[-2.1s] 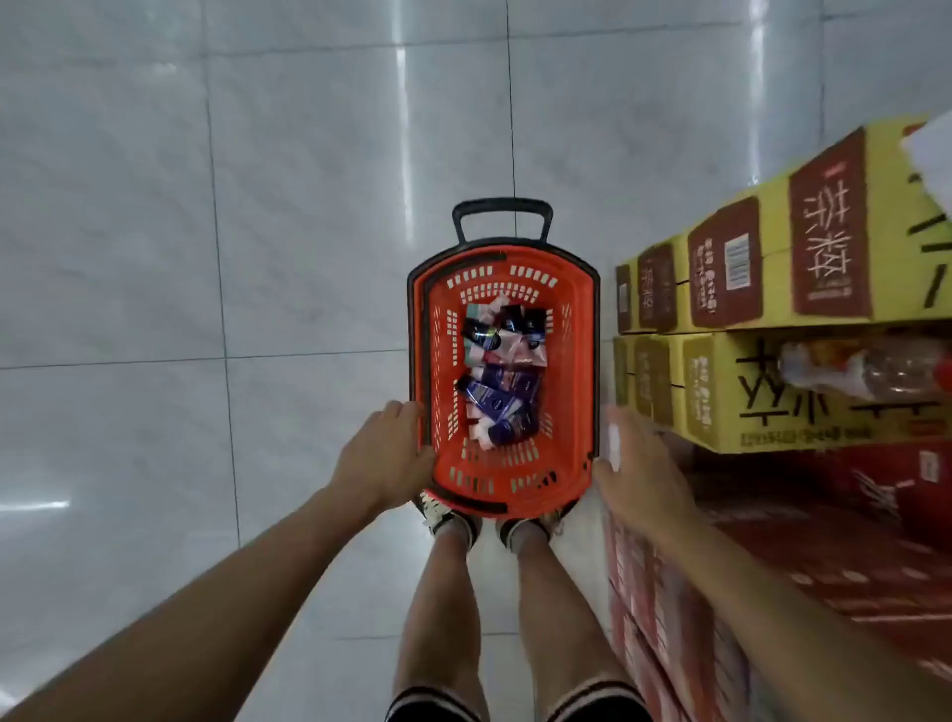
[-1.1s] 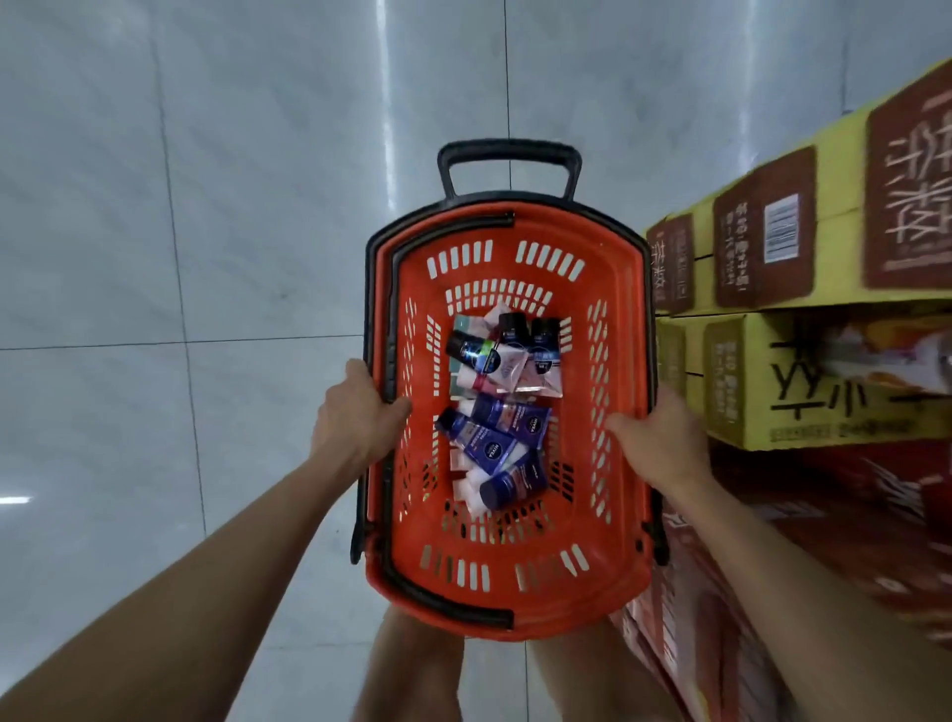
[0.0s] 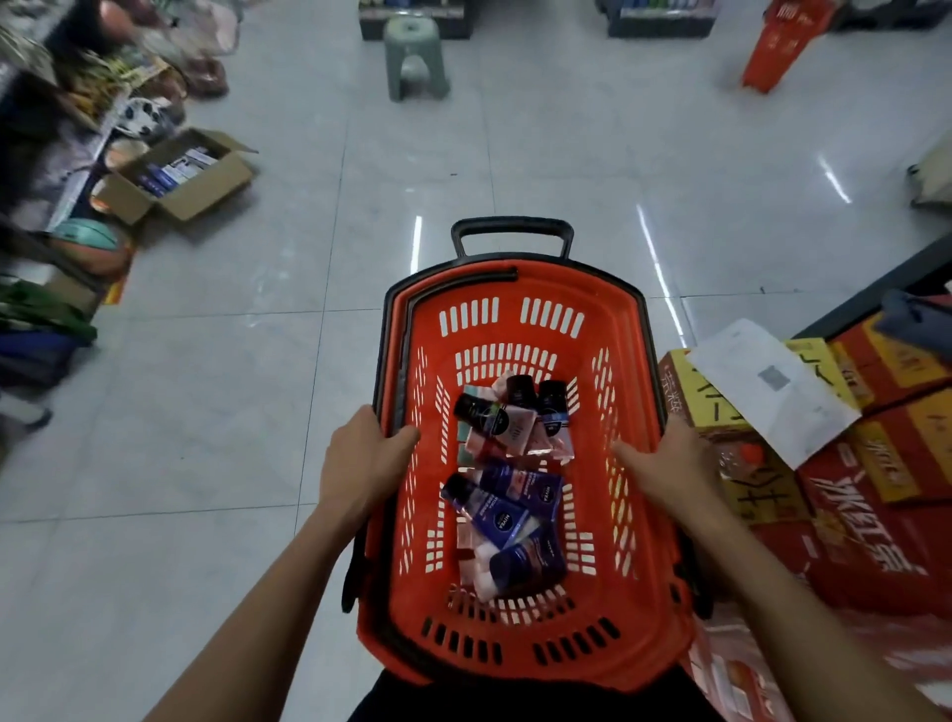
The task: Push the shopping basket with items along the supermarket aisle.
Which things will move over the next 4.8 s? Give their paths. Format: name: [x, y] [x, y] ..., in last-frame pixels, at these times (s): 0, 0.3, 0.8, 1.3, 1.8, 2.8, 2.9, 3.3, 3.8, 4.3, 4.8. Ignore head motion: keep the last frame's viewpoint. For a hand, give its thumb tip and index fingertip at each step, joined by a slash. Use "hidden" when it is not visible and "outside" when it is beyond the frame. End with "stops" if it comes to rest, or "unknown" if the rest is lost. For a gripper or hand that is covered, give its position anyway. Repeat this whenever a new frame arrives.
red shopping basket with black handles: [521, 476] [521, 441] [569, 289] [604, 192] [562, 104] outside outside outside outside outside outside
silver and black Softto tube with green label: [494, 420] [496, 388] [543, 257] [578, 167] [544, 87] outside outside outside outside outside outside
blue Nivea Men tube: [527, 561] [525, 522] [583, 345] [615, 237] [564, 139] [585, 12] [594, 0] outside outside outside outside
silver and black Softto tube with blue label: [521, 395] [523, 364] [561, 237] [594, 152] [559, 76] outside outside outside outside outside outside
blue Nivea Men tube: [489, 511] [489, 474] [547, 321] [581, 221] [541, 129] [564, 9] outside outside outside outside outside
left hand: [420, 418]/[391, 419] [424, 384]/[396, 387] [490, 248]/[464, 257] [535, 152]/[508, 164] [504, 72]/[484, 86] outside outside outside outside outside outside
right hand: [611, 441]/[648, 437] [611, 409]/[646, 405] [637, 258]/[662, 260] [661, 172]/[683, 172] [614, 90]/[635, 92] outside outside outside outside outside outside

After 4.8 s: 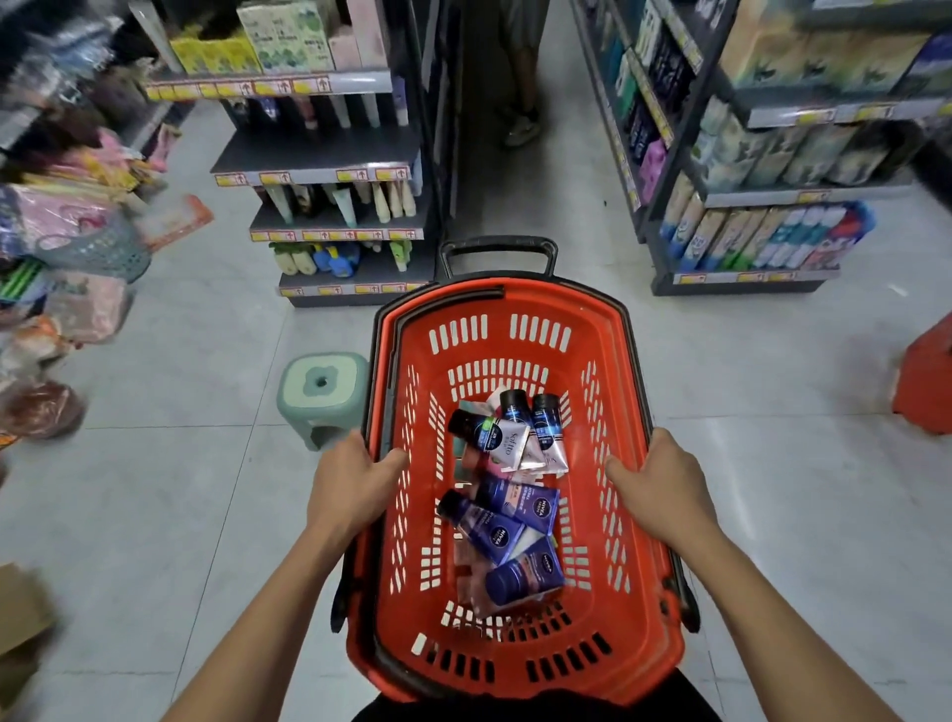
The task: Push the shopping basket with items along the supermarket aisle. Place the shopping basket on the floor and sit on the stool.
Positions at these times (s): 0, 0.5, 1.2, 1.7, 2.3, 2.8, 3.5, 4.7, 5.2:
red shopping basket with black handles: [509, 488] [548, 363] [482, 217] [454, 171] [449, 134] [398, 145] [333, 164] [344, 276] [341, 290]
silver and black Softto tube with green label: [488, 435] [526, 326] [464, 194] [436, 162] [423, 147] [372, 161] [303, 188] [325, 293] [330, 305]
blue Nivea Men tube: [524, 575] [560, 445] [497, 290] [477, 238] [490, 183] [448, 179] [388, 188] [384, 289] [383, 300]
silver and black Softto tube with blue label: [516, 409] [550, 300] [480, 171] [445, 138] [424, 120] [365, 134] [305, 161] [325, 275] [331, 288]
blue Nivea Men tube: [483, 525] [523, 407] [468, 263] [446, 221] [457, 186] [418, 190] [360, 204] [366, 300] [367, 310]
left hand: [408, 440]/[384, 448] [461, 323]/[438, 339] [407, 187]/[395, 196] [386, 151]/[374, 160] [392, 141]/[384, 149] [349, 162]/[344, 173] [283, 186]/[289, 197] [333, 295]/[332, 299] [343, 308]/[337, 316]
right hand: [603, 447]/[632, 443] [627, 322]/[651, 325] [539, 179]/[558, 177] [501, 136]/[515, 134] [469, 96]/[481, 93] [406, 104]/[413, 96] [328, 122]/[334, 112] [352, 246]/[352, 244] [353, 261]/[356, 257]

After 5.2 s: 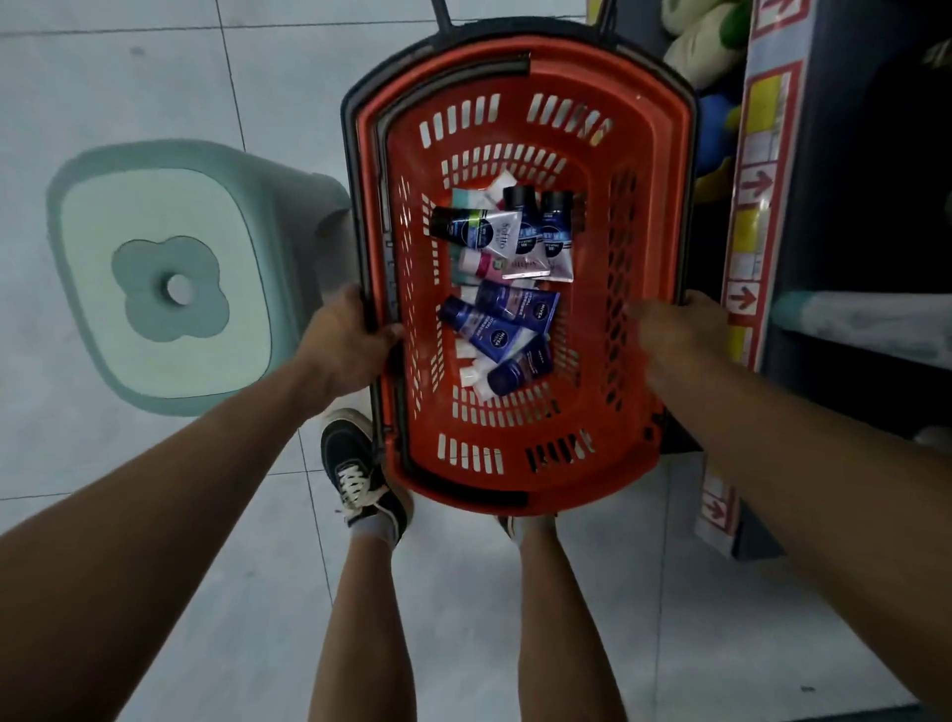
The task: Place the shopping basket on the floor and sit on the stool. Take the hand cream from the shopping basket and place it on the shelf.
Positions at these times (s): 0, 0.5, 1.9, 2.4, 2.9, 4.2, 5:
red shopping basket with black handles: [518, 271] [530, 255] [519, 293] stops
blue Nivea Men tube: [521, 368] [524, 355] [530, 350] stops
left hand: [401, 329]/[392, 296] [416, 308]/[388, 272] unknown
right hand: [631, 299]/[659, 293] [615, 290]/[685, 284] unknown

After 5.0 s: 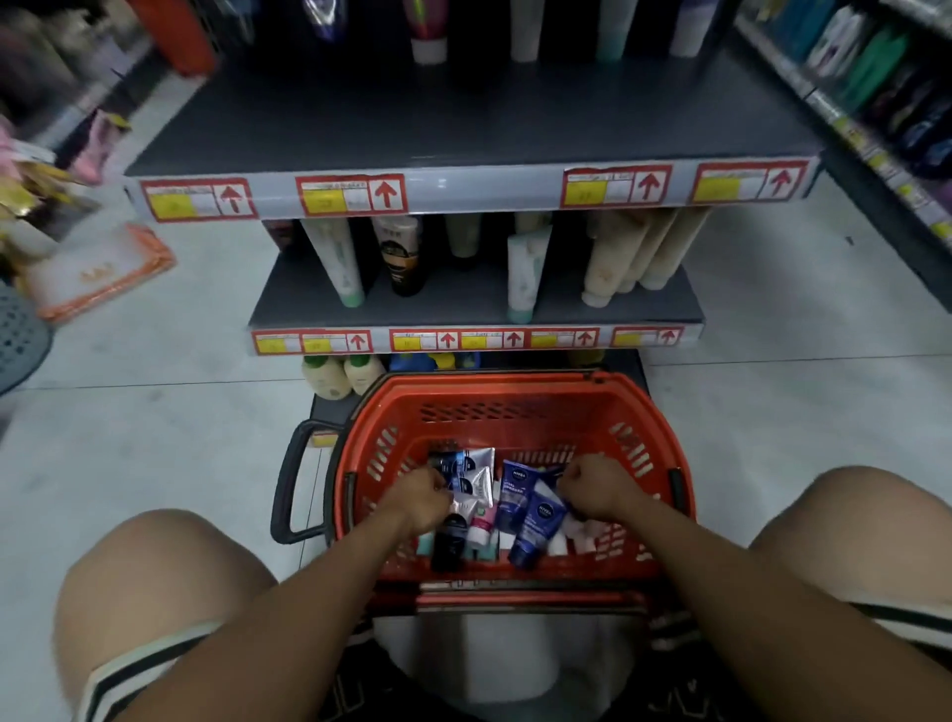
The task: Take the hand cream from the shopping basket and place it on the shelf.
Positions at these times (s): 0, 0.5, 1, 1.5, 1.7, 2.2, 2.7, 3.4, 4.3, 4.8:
silver and black Softto tube with green label: [454, 529] [454, 529] [454, 529] [454, 529] [457, 514] [458, 511] [452, 451] [343, 357] [190, 140] [156, 40]
blue Nivea Men tube: [552, 479] [552, 479] [552, 479] [552, 479] [562, 479] [563, 484] [535, 451] [488, 332] [378, 130] [325, 51]
left hand: [442, 499]/[445, 508] [431, 514]/[432, 504] [446, 515]/[442, 516] [464, 526]/[420, 495] [476, 541]/[424, 508] [474, 541]/[436, 511] [481, 475]/[438, 460] [392, 388]/[327, 352] [266, 193]/[169, 136] [227, 93]/[143, 57]
right hand: [569, 488]/[578, 511] [575, 512]/[591, 531] [568, 514]/[575, 516] [568, 500]/[575, 498] [564, 510]/[583, 489] [559, 511]/[574, 508] [528, 486]/[557, 479] [446, 392]/[501, 358] [325, 198]/[396, 158] [291, 114]/[353, 84]

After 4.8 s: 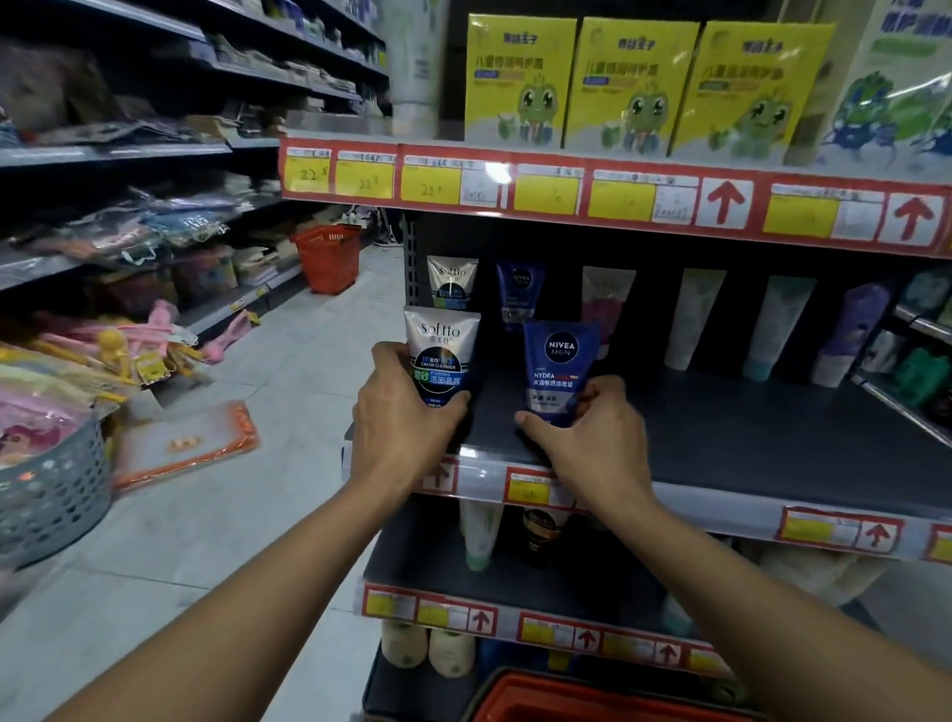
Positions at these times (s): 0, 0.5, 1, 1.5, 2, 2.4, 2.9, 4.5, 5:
silver and black Softto tube with green label: [439, 354] [437, 345] [449, 309] [449, 302] stops
blue Nivea Men tube: [558, 369] [549, 364] [522, 321] [519, 311] stops
left hand: [467, 389]/[409, 355] [458, 401]/[414, 376] [467, 353]/[428, 345] [458, 336]/[429, 341] [452, 337]/[428, 343] [455, 339]/[423, 338] [461, 380]/[434, 348] [620, 713]/[599, 681] outside
right hand: [519, 413]/[576, 396] [517, 416]/[546, 409] [492, 367]/[516, 360] [485, 351]/[513, 353] [492, 353]/[526, 357] [492, 355]/[526, 356] [524, 390]/[542, 365] outside outside

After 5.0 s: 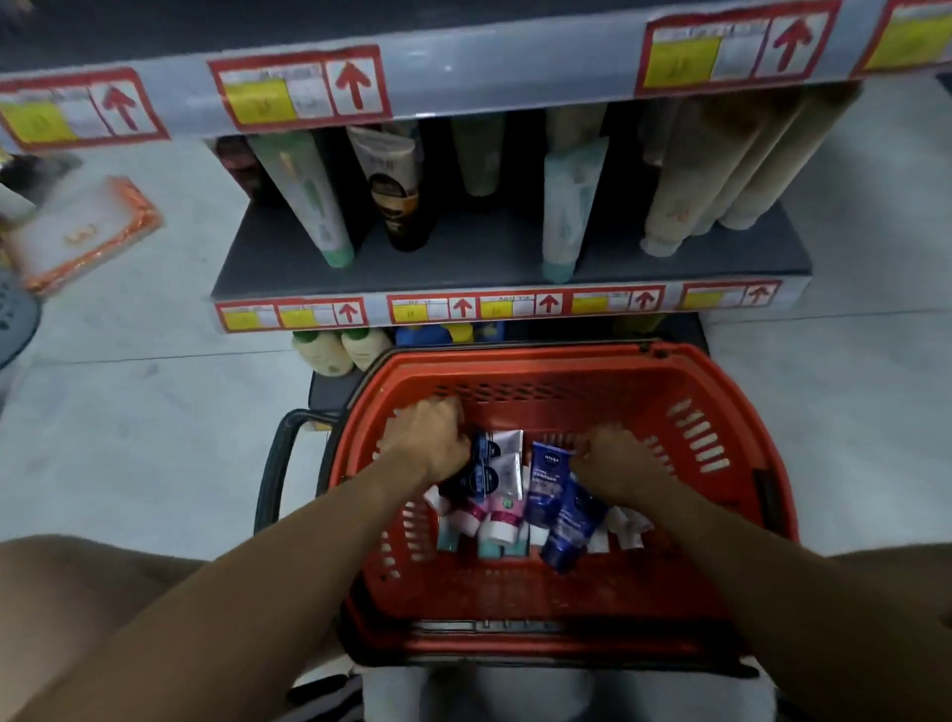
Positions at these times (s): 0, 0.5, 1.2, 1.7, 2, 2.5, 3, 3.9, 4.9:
silver and black Softto tube with blue label: [486, 478] [486, 478] [494, 489] [498, 466] [489, 440] [482, 420] [452, 368] outside outside
blue Nivea Men tube: [574, 524] [574, 524] [584, 498] [590, 473] [578, 452] [587, 432] [574, 383] outside outside
left hand: [460, 435]/[456, 420] [474, 493]/[468, 445] [487, 517]/[471, 468] [517, 505]/[475, 488] [505, 483]/[474, 471] [523, 467]/[468, 445] [490, 419]/[428, 388] outside outside
right hand: [579, 459]/[587, 475] [563, 528]/[583, 519] [554, 537]/[571, 536] [572, 527]/[600, 511] [566, 508]/[591, 495] [569, 490]/[616, 459] [543, 443]/[599, 409] [227, 54]/outside outside

